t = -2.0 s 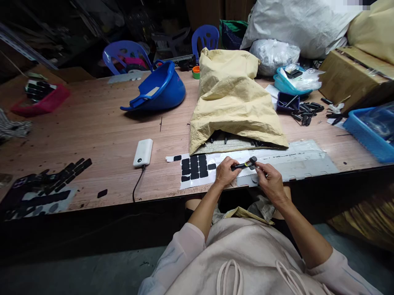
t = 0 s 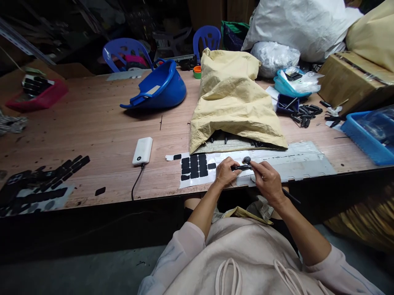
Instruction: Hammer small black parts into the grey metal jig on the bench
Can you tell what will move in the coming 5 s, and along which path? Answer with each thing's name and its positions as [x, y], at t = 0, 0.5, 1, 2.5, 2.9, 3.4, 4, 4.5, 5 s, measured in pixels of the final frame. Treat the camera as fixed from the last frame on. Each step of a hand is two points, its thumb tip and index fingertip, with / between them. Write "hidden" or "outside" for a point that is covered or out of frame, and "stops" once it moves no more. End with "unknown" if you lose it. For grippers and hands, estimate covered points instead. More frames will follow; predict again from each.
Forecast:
small hammer with black handle: [255, 167] [268, 162] [283, 159] [282, 159] [268, 158] [251, 166] [269, 158] [274, 160] [274, 160]
left hand: [239, 170]/[240, 167] [239, 172]/[240, 166] [239, 169]/[239, 166] [235, 167]/[236, 164] [239, 167]/[238, 164] [239, 167]/[238, 165] [239, 167]/[238, 164] [234, 161]/[235, 166] [231, 159]/[231, 167]
right hand: [255, 167]/[248, 161] [266, 161]/[262, 155] [279, 157]/[276, 153] [279, 158]/[277, 154] [266, 157]/[262, 152] [250, 164]/[244, 160] [267, 157]/[263, 152] [272, 158]/[269, 154] [271, 159]/[269, 154]

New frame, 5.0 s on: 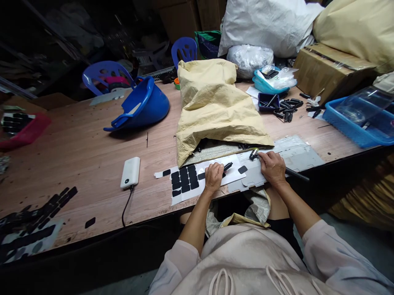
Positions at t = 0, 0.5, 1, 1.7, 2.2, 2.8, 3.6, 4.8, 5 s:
small hammer with black handle: [263, 159] [264, 158] [263, 158] [263, 158] [263, 159] [240, 171] [245, 166] [268, 158] [266, 160]
small black plastic part: [227, 166] [245, 206] hidden hidden hidden hidden hidden hidden hidden
small black plastic part: hidden hidden hidden [217, 166] [228, 171] [227, 171] [230, 170] [231, 174] [245, 204]
left hand: [221, 165]/[223, 173] [242, 205]/[243, 205] [222, 168]/[224, 169] [216, 170]/[215, 169] [228, 175]/[227, 171] [230, 174]/[229, 170] [230, 174]/[230, 170] [228, 177]/[229, 175] [239, 206]/[242, 202]
right hand: [261, 158]/[258, 153] [261, 158]/[258, 154] [261, 157]/[258, 153] [261, 157]/[258, 154] [261, 157]/[259, 153] [238, 171]/[232, 167] [243, 166]/[237, 161] [266, 156]/[263, 154] [263, 159]/[261, 158]

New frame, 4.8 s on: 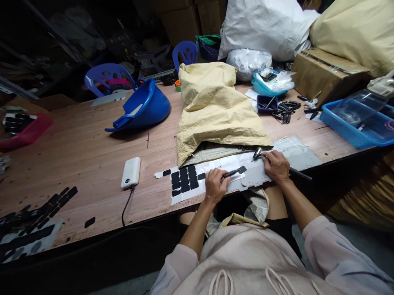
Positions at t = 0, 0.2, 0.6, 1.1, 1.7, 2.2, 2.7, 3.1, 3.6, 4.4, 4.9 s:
small hammer with black handle: [267, 158] [265, 161] [264, 161] [263, 160] [264, 160] [264, 160] [244, 168] [240, 169] [236, 173] [258, 160] [259, 162]
small black plastic part: [230, 174] [244, 203] hidden hidden hidden hidden hidden hidden hidden hidden hidden
left hand: [228, 177]/[228, 175] [238, 206]/[241, 201] [236, 204]/[238, 203] [206, 143]/[204, 147] [220, 176]/[221, 175] [228, 173]/[228, 170] [229, 173]/[228, 170] [229, 172]/[228, 170] [231, 172]/[228, 170] [229, 171]/[229, 169] [225, 168]/[228, 170]
right hand: [264, 156]/[262, 154] [261, 160]/[259, 158] [262, 159]/[259, 158] [261, 160]/[259, 158] [261, 160]/[260, 158] [261, 159]/[260, 158] [240, 168]/[236, 164] [238, 169]/[233, 165] [234, 172]/[228, 167] [256, 159]/[251, 154] [256, 161]/[251, 157]

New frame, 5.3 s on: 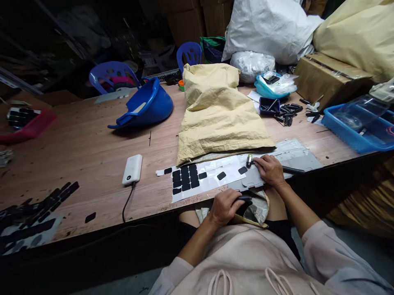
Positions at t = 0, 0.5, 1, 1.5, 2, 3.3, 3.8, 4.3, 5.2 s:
small hammer with black handle: [259, 163] [259, 163] [258, 163] [258, 164] [258, 164] [242, 166] [255, 160] [259, 162] [258, 164]
left hand: [241, 200]/[242, 196] [241, 196]/[242, 196] [217, 142]/[218, 131] [228, 142]/[226, 143] [222, 171]/[225, 166] [229, 171]/[229, 168] [228, 171]/[229, 168] [227, 171]/[227, 168] [238, 188]/[240, 187]
right hand: [256, 162]/[252, 159] [255, 162]/[252, 159] [255, 163]/[252, 160] [256, 163]/[252, 160] [256, 163]/[253, 161] [239, 166]/[234, 162] [252, 159]/[248, 156] [256, 161]/[253, 159] [256, 163]/[254, 162]

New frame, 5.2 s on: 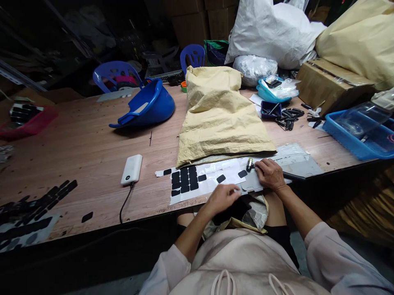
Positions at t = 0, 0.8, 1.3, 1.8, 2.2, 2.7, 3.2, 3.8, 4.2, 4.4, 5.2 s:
small hammer with black handle: [259, 168] [259, 168] [259, 167] [259, 167] [259, 167] [258, 167] [240, 176] [244, 173] [250, 170] [254, 169] [254, 169]
small black plastic part: hidden hidden hidden [216, 160] [229, 173] [228, 176] [226, 176] [228, 176] [228, 176] [229, 177] [240, 209]
right hand: [256, 167]/[254, 166] [256, 167]/[254, 166] [257, 166]/[255, 167] [257, 165]/[256, 166] [256, 165]/[256, 165] [255, 165]/[253, 164] [237, 175]/[232, 171] [241, 174]/[235, 169] [248, 171]/[242, 166] [251, 168]/[247, 165] [251, 169]/[248, 166]

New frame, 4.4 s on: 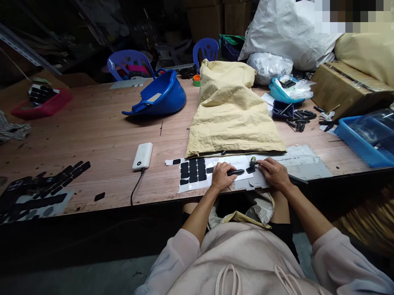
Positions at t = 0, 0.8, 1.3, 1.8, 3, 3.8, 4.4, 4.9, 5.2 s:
small hammer with black handle: [262, 166] [261, 166] [261, 166] [261, 166] [245, 172] [265, 162] stops
small black plastic part: [236, 172] [245, 204] hidden hidden hidden hidden hidden hidden hidden
small black plastic part: hidden hidden hidden [222, 155] [230, 171] [236, 170] [246, 202] hidden hidden
left hand: [235, 175]/[236, 171] [242, 204]/[243, 201] [234, 177]/[233, 176] [224, 157]/[223, 156] [235, 171]/[235, 168] [235, 173]/[235, 169] [241, 203]/[242, 200] [237, 167]/[239, 169] [233, 152]/[231, 149]
right hand: [260, 165]/[255, 162] [259, 166]/[256, 163] [259, 166]/[256, 163] [259, 166]/[256, 163] [244, 172]/[238, 167] [263, 161]/[258, 158] stops

